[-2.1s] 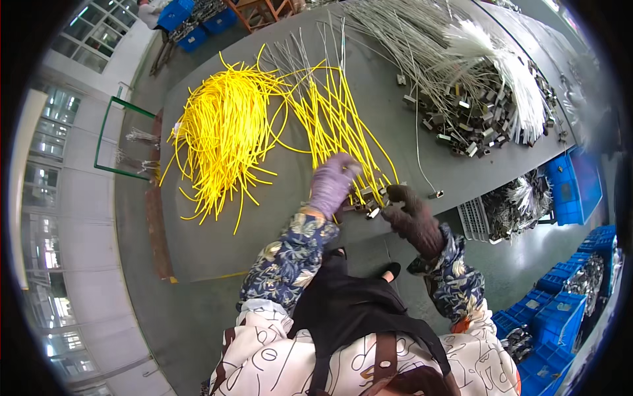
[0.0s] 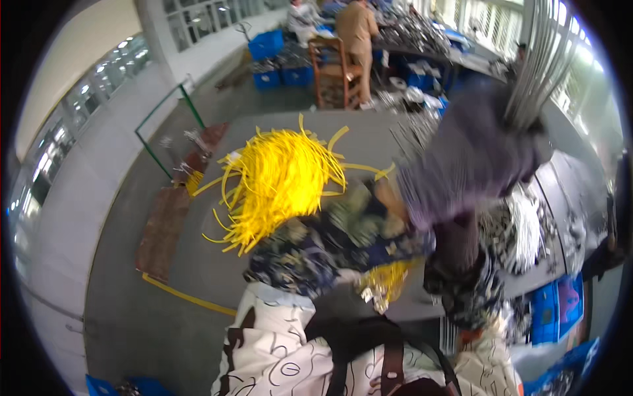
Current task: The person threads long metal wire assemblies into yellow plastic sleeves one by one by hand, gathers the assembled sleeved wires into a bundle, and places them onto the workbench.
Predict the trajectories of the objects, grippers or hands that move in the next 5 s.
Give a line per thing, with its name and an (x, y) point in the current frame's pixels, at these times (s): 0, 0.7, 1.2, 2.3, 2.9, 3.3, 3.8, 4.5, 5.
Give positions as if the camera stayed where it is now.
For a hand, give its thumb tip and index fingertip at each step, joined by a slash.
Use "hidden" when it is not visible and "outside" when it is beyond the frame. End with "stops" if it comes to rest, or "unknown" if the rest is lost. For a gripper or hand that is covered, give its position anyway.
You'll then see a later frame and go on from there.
bundle of yellow-sleeved metal wires: (420, 223) (427, 197) (456, 194) (466, 196) (456, 195) (448, 190) (448, 172) (466, 158) (449, 148)
long metal wire with end block: hidden (456, 236) (472, 193) stops
white plastic tie strip: hidden hidden hidden hidden (490, 217) (499, 149) (509, 152) (415, 122) (399, 125)
left hand: (547, 145)/(540, 132) (442, 96)/(461, 111) (467, 133)/(464, 152) (459, 142)/(440, 164) (445, 146)/(460, 167) (472, 161)/(486, 153) (472, 143)/(470, 129) (463, 114)/(469, 137) (444, 117)/(449, 133)
right hand: (422, 221)/(420, 183) (423, 305)/(431, 294) (439, 262)/(442, 263) (485, 260)/(487, 257) (491, 194)/(490, 191) (511, 157)/(503, 153) (540, 184)/(533, 173) (458, 106)/(452, 102) (448, 67)/(441, 71)

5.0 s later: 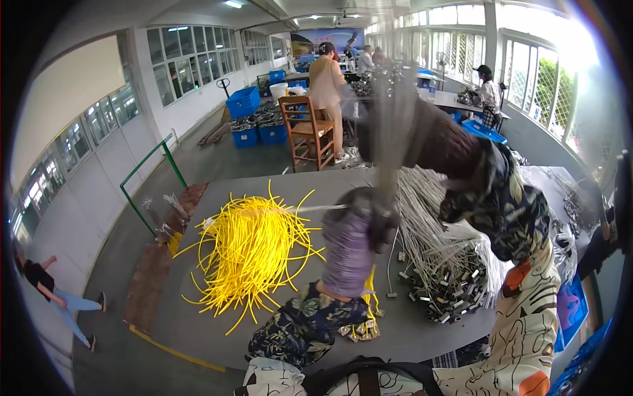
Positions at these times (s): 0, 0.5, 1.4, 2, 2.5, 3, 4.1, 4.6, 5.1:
bundle of yellow-sleeved metal wires: (381, 223) (353, 254) (392, 243) (387, 255) (374, 252) (360, 245) (359, 235) (356, 220) (361, 210)
white plastic tie strip: (331, 207) (371, 264) (331, 156) (344, 279) (385, 271) (409, 237) (393, 228) (361, 205) (393, 211)
left hand: (370, 196)/(384, 206) (346, 210)/(349, 202) (357, 236)/(344, 205) (375, 250)/(354, 220) (339, 211)/(319, 181) (323, 189)/(325, 177) (373, 243)/(369, 187) (368, 252)/(357, 237) (353, 206)/(348, 188)
right hand: (380, 139)/(375, 143) (371, 234)/(362, 217) (365, 208)/(377, 198) (355, 230)/(355, 202) (355, 208)/(366, 190) (374, 238)/(366, 225) (377, 225)/(361, 209) (369, 224)/(377, 203) (376, 194)/(363, 173)

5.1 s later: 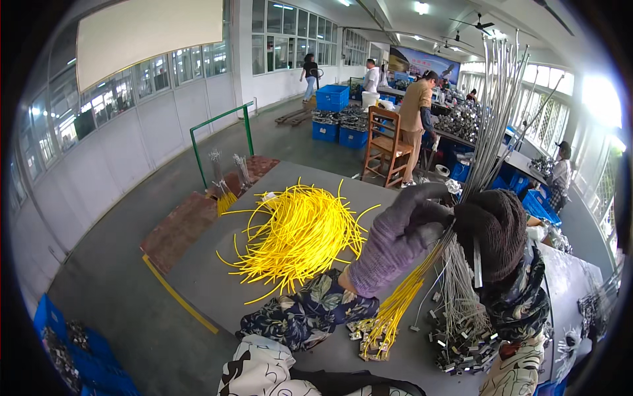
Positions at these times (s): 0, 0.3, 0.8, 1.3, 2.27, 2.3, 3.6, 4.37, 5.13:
bundle of yellow-sleeved metal wires: (445, 238) (443, 239) (420, 251) (266, 223) (190, 200) (185, 203) (210, 199) stops
white plastic tie strip: (473, 247) (481, 245) (447, 231) hidden hidden hidden hidden hidden hidden
handful of yellow plastic sleeves: hidden hidden hidden hidden hidden hidden hidden (289, 206) (299, 275)
left hand: (444, 231)/(444, 215) (448, 227)/(449, 211) (435, 219)/(433, 210) (212, 117)/(224, 130) (199, 196)/(198, 201) (200, 200)/(199, 205) (331, 235)/(319, 229) (292, 210)/(291, 214) (295, 237)/(305, 240)
right hand: (463, 228)/(464, 207) (466, 233)/(467, 208) (440, 287)/(449, 259) (390, 330)/(386, 330) (313, 322)/(315, 326) (312, 323)/(314, 327) (350, 358)/(350, 359) (351, 352)/(353, 350) (315, 302)/(321, 278)

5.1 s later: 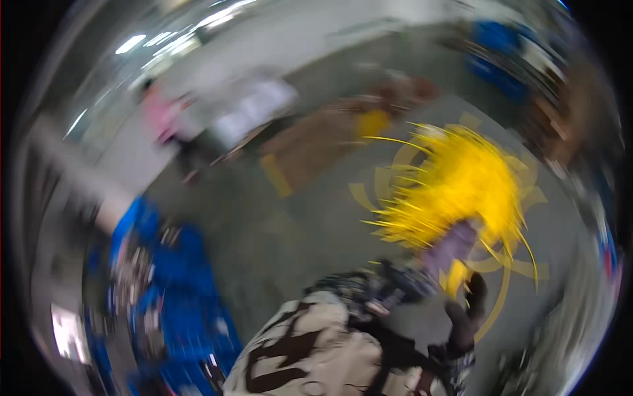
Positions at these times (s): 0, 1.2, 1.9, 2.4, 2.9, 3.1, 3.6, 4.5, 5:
handful of yellow plastic sleeves: (457, 267) (449, 235) (479, 308) (444, 288) (495, 274) (491, 288) (481, 265) (467, 253) (466, 265)
left hand: (474, 219)/(481, 225) (488, 251)/(485, 250) (425, 331)/(428, 319) (375, 304)/(373, 301) (473, 305)/(476, 294) (461, 319)/(457, 317) (482, 310)/(487, 303) (477, 307)/(481, 302) (467, 319)/(471, 316)
right hand: (458, 310)/(476, 280) (457, 296)/(439, 291) (519, 283)/(510, 268) (551, 283)/(547, 282) (538, 263)/(528, 262) (539, 267)/(529, 263) (444, 319)/(468, 308) (490, 322)/(463, 300) (492, 321)/(467, 304)

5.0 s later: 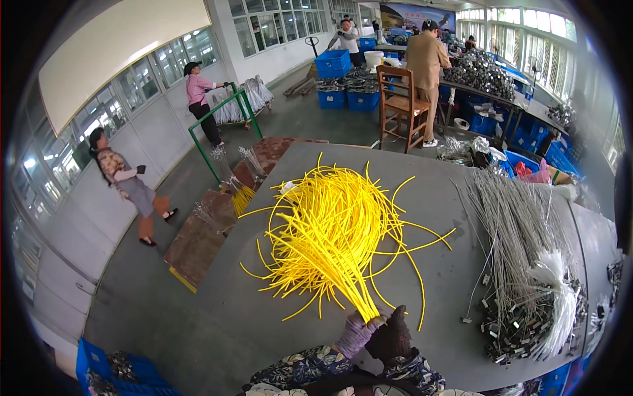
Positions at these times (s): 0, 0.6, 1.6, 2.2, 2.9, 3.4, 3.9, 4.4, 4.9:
long metal wire with end block: (488, 255) (488, 255) (488, 255) (488, 255) (488, 255) (488, 255) (502, 263) (493, 284) (482, 290)
handful of yellow plastic sleeves: (346, 282) (318, 287) (366, 300) (393, 304) (356, 293) (364, 317) (368, 302) (389, 299) (418, 298)
left hand: (382, 319)/(384, 316) (360, 312)/(362, 315) (363, 335)/(366, 337) (366, 347)/(370, 345) (385, 331)/(387, 330) (393, 338)/(393, 335) (385, 325)/(380, 332) (401, 324)/(399, 328) (416, 330)/(414, 333)
right hand: (404, 307)/(371, 310) (391, 331)/(383, 326) (365, 343)/(379, 326) (376, 330)/(365, 316) (383, 335)/(394, 315) (426, 336)/(398, 327) (452, 320)/(468, 315) (453, 330)/(455, 335) (432, 351)/(437, 356)

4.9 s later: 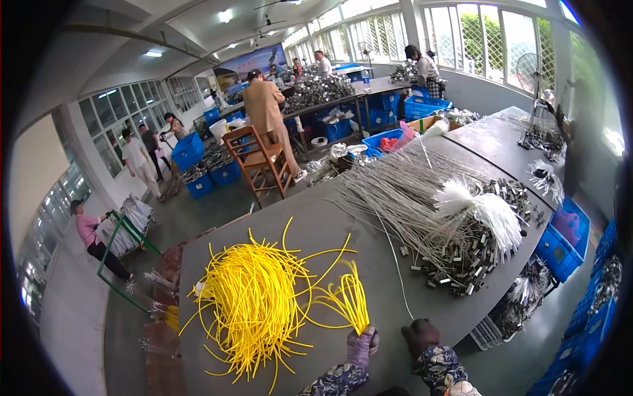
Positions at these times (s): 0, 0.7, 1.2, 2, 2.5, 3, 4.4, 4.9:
long metal wire with end block: (396, 262) (411, 283) (411, 268) (404, 268) (408, 272) (412, 291) (411, 347) (404, 329)
handful of yellow plastic sleeves: (354, 305) (322, 307) (355, 319) (339, 321) (369, 302) (377, 290) (388, 290) (350, 302)
left hand: (373, 327)/(374, 330) (347, 320)/(351, 322) (379, 339)/(377, 341) (376, 341)/(376, 341) (398, 324)/(398, 326) (403, 307)/(407, 311) (409, 311)/(413, 311) (365, 294)/(371, 294)
right hand: (406, 330)/(415, 330) (402, 332)/(406, 332) (405, 342)/(409, 338) (408, 339)/(415, 334) (412, 341)/(419, 335) (451, 380)/(446, 373) (470, 386)/(466, 387) outside

